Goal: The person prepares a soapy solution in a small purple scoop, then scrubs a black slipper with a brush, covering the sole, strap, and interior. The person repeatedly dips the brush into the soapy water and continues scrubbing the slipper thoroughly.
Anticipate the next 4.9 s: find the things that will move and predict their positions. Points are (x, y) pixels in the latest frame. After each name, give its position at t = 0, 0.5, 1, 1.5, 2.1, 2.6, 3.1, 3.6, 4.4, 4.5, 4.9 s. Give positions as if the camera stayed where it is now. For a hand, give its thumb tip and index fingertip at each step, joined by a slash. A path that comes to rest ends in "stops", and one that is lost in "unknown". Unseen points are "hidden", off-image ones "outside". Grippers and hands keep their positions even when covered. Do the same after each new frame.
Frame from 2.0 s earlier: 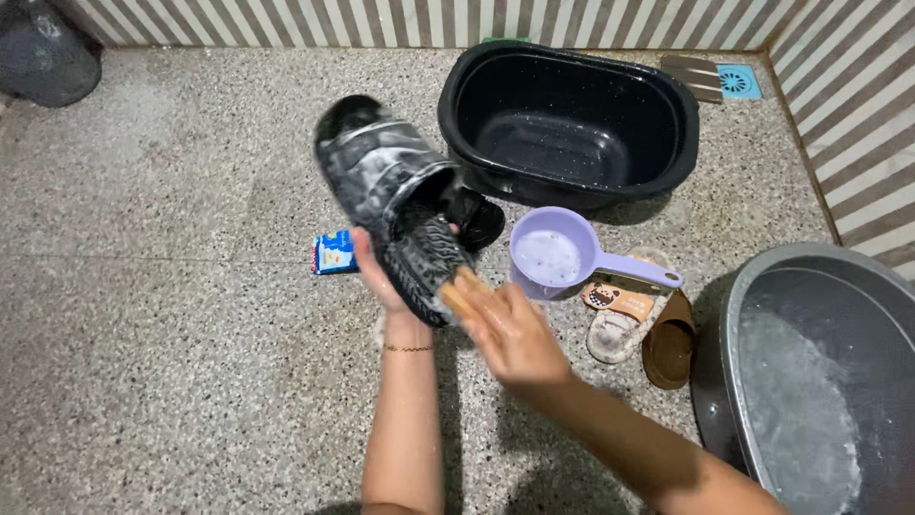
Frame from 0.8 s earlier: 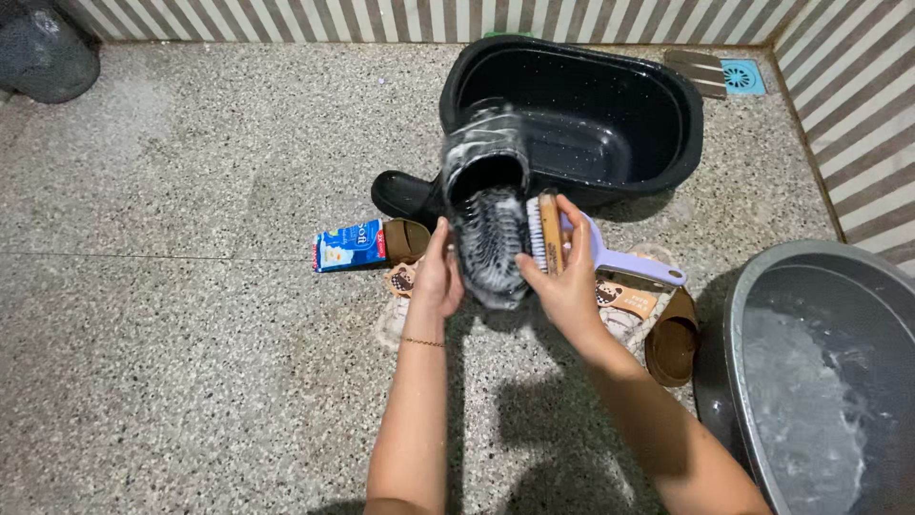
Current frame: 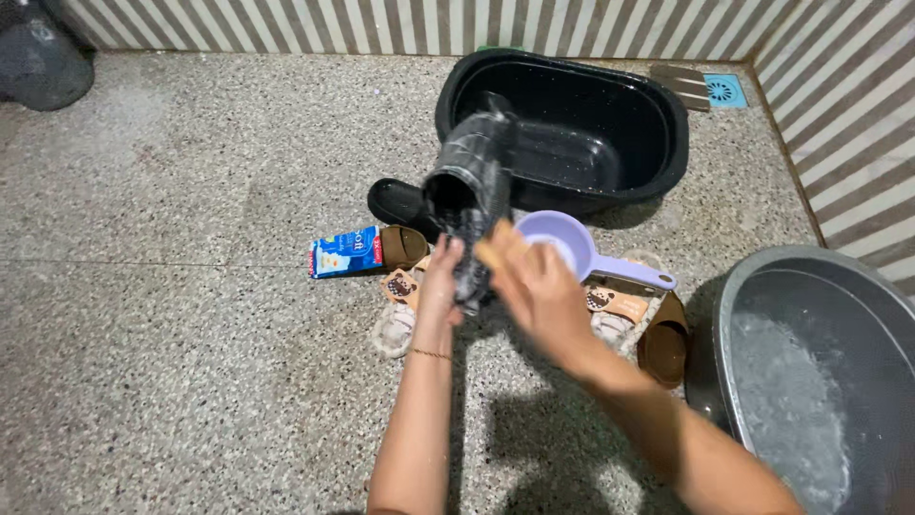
black slide slipper: (470, 200) (477, 194) (512, 215) (520, 228) (467, 198) (482, 201) (457, 212) (426, 206) (543, 203) (510, 193) (531, 221)
wooden scrub brush: (493, 249) (499, 247) (562, 193) (582, 165) (508, 251) (541, 228) (509, 292) (486, 301) (519, 238) (523, 230) (513, 243)
left hand: (460, 242)/(456, 228) (461, 241)/(458, 226) (483, 252)/(476, 238) (485, 262)/(481, 243) (449, 241)/(439, 226) (466, 246)/(486, 231) (423, 231)/(457, 210) (409, 225)/(438, 217) (511, 259)/(531, 242) (488, 247)/(517, 235) (518, 278)/(514, 240)
right hand: (502, 277)/(496, 237) (498, 280)/(495, 240) (550, 221)/(567, 176) (564, 199)/(583, 151) (501, 280)/(499, 242) (537, 242)/(549, 200) (504, 312)/(520, 269) (477, 329)/(477, 287) (557, 210)/(556, 204) (525, 247)/(535, 219) (539, 224)/(537, 211)

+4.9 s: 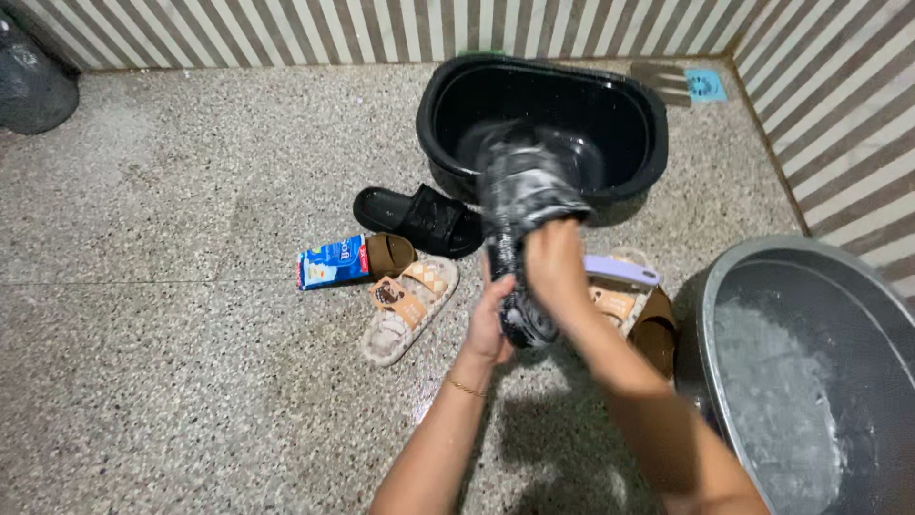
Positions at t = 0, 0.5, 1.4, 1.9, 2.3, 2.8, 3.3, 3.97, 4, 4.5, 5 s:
black slide slipper: (522, 222) (477, 217) (493, 224) (471, 224) (474, 225) (479, 223) (483, 215) (507, 241) (496, 240) (469, 223) (443, 216)
wooden scrub brush: (504, 244) (492, 261) (494, 258) (494, 256) (496, 249) (495, 251) (497, 244) (516, 246) (517, 246) (486, 249) (461, 277)
left hand: (509, 278)/(505, 241) (450, 241)/(484, 231) (484, 256)/(495, 232) (469, 255)/(496, 245) (462, 258)/(493, 254) (468, 259)/(503, 258) (471, 261)/(508, 245) (482, 269)/(516, 259) (476, 267)/(511, 257) (444, 253)/(481, 239) (420, 252)/(463, 232)
right hand: (530, 225)/(528, 212) (513, 313)/(494, 235) (520, 260)/(517, 229) (514, 287)/(509, 237) (515, 294)/(513, 245) (511, 289)/(503, 240) (508, 281)/(514, 214) (526, 258)/(518, 225) (525, 268)/(513, 232) (513, 313)/(501, 241) (501, 343)/(480, 271)

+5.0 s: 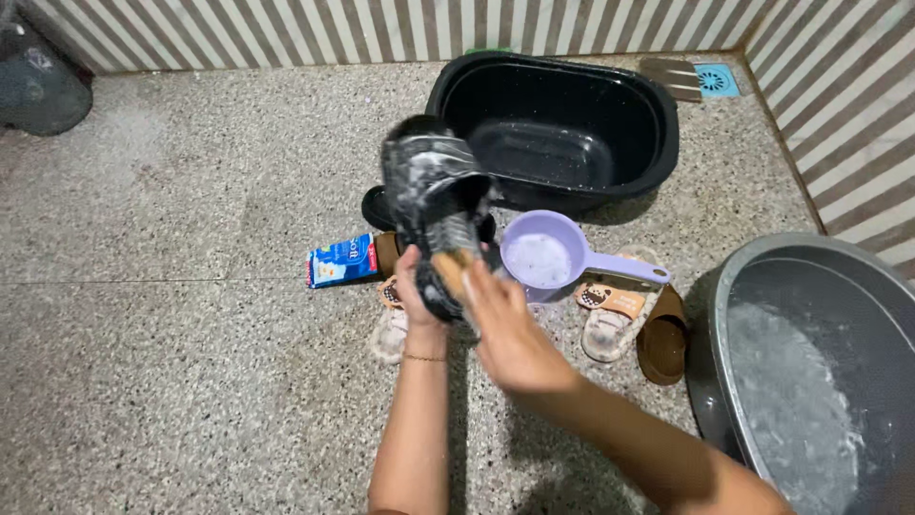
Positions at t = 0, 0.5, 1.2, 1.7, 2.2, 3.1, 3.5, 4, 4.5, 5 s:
black slide slipper: (436, 215) (430, 217) (406, 201) (403, 197) (429, 200) (396, 199) (431, 193) (411, 189) (355, 202) (428, 211)
wooden scrub brush: (455, 275) (456, 277) (464, 283) (449, 280) (454, 271) (467, 280) (447, 242) (431, 254) (433, 286) (464, 230)
left hand: (414, 251)/(456, 230) (415, 254)/(456, 235) (397, 250)/(436, 224) (391, 249)/(436, 222) (404, 252)/(448, 226) (386, 232)/(419, 219) (426, 252)/(453, 229) (404, 254)/(428, 234) (327, 254)/(379, 213) (400, 257)/(433, 232)
right hand: (496, 340)/(474, 268) (488, 347)/(471, 274) (463, 326)/(458, 273) (462, 316)/(433, 269) (468, 301)/(443, 263) (465, 325)/(463, 276) (450, 287)/(447, 236) (436, 303)/(426, 250) (446, 326)/(436, 281) (467, 253)/(462, 210)

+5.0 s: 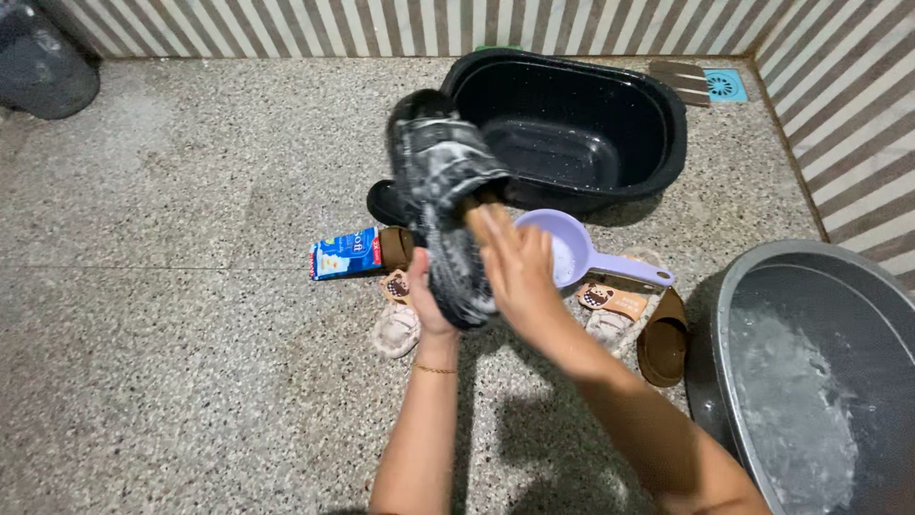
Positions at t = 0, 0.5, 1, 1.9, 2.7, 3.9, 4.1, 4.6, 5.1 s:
black slide slipper: (448, 205) (500, 233) (450, 238) (436, 238) (472, 250) (476, 256) (480, 260) (490, 301) (466, 270)
wooden scrub brush: (485, 225) (484, 254) (483, 280) (483, 286) (502, 222) (512, 222) (514, 230) (542, 212) (548, 230)
left hand: (417, 249)/(451, 226) (485, 275)/(490, 241) (411, 233)/(450, 214) (402, 231)/(431, 209) (468, 237)/(465, 208) (451, 248)/(476, 229) (451, 250)/(478, 236) (455, 235)/(517, 242) (451, 258)/(500, 269)
right hand: (486, 248)/(483, 205) (512, 237)/(513, 226) (484, 315)/(479, 275) (488, 316)/(483, 271) (501, 261)/(499, 215) (515, 257)/(504, 216) (512, 264)/(496, 224) (557, 229)/(544, 200) (554, 233)/(544, 224)

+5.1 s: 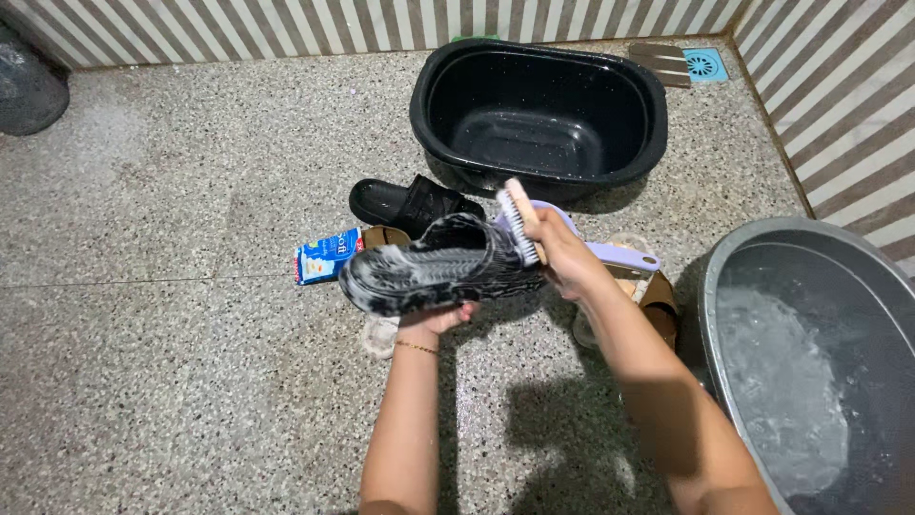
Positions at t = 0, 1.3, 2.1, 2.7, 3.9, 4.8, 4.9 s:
black slide slipper: (443, 269) (433, 212) (457, 228) (426, 215) (506, 261) (512, 249) (497, 253)
wooden scrub brush: (522, 223) (470, 210) (494, 198) (458, 246) (520, 144) (531, 131) (515, 147)
left hand: (428, 259)/(478, 266) (441, 234)/(420, 210) (448, 235)/(435, 203) (423, 227)/(406, 203) (506, 298)/(481, 229) (512, 300)/(483, 229) (501, 294)/(473, 229)
right hand: (527, 226)/(517, 218) (465, 247)/(460, 198) (484, 222)/(494, 175) (457, 281)/(451, 234) (506, 176)/(514, 126) (520, 157)/(532, 110) (506, 181)/(508, 131)

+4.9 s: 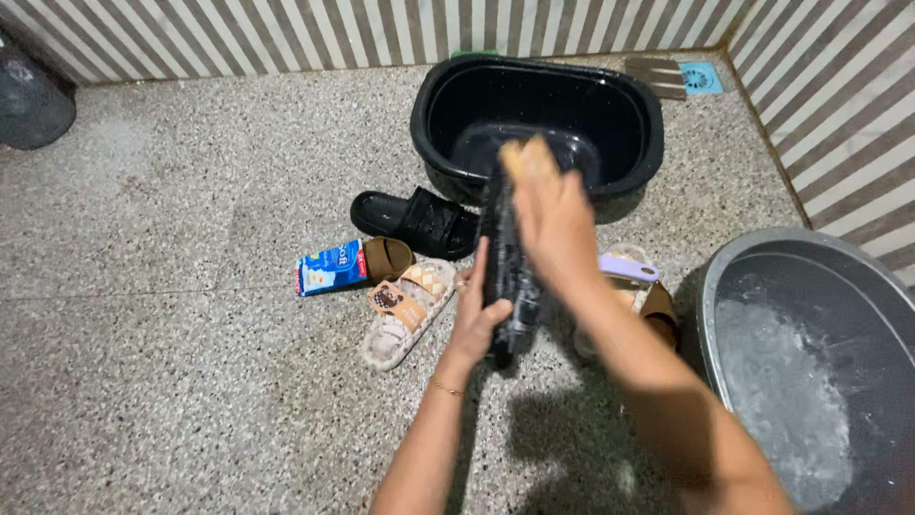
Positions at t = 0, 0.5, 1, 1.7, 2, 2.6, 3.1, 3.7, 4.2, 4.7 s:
black slide slipper: (506, 265) (457, 225) (400, 230) (415, 224) (381, 219) (399, 228) (371, 222) (406, 238) (412, 238) (385, 225)
wooden scrub brush: (528, 162) (479, 236) (444, 303) (444, 301) (440, 298) (462, 285) (450, 298) (458, 316) (459, 303) (458, 279)
left hand: (510, 305)/(482, 240) (467, 275)/(440, 227) (387, 256)/(408, 227) (371, 257)/(403, 217) (357, 269)/(390, 218) (393, 287)/(411, 242) (374, 290)/(400, 238) (374, 256)/(398, 227) (392, 255)/(419, 233) (354, 271)/(387, 221)
right hand: (517, 194)/(521, 146) (476, 266)/(464, 225) (442, 339)/(437, 289) (452, 329)/(445, 281) (453, 321)/(453, 276) (456, 292)/(465, 280) (454, 317)/(458, 296) (459, 345)/(458, 302) (455, 336)/(449, 290) (470, 307)/(466, 268)

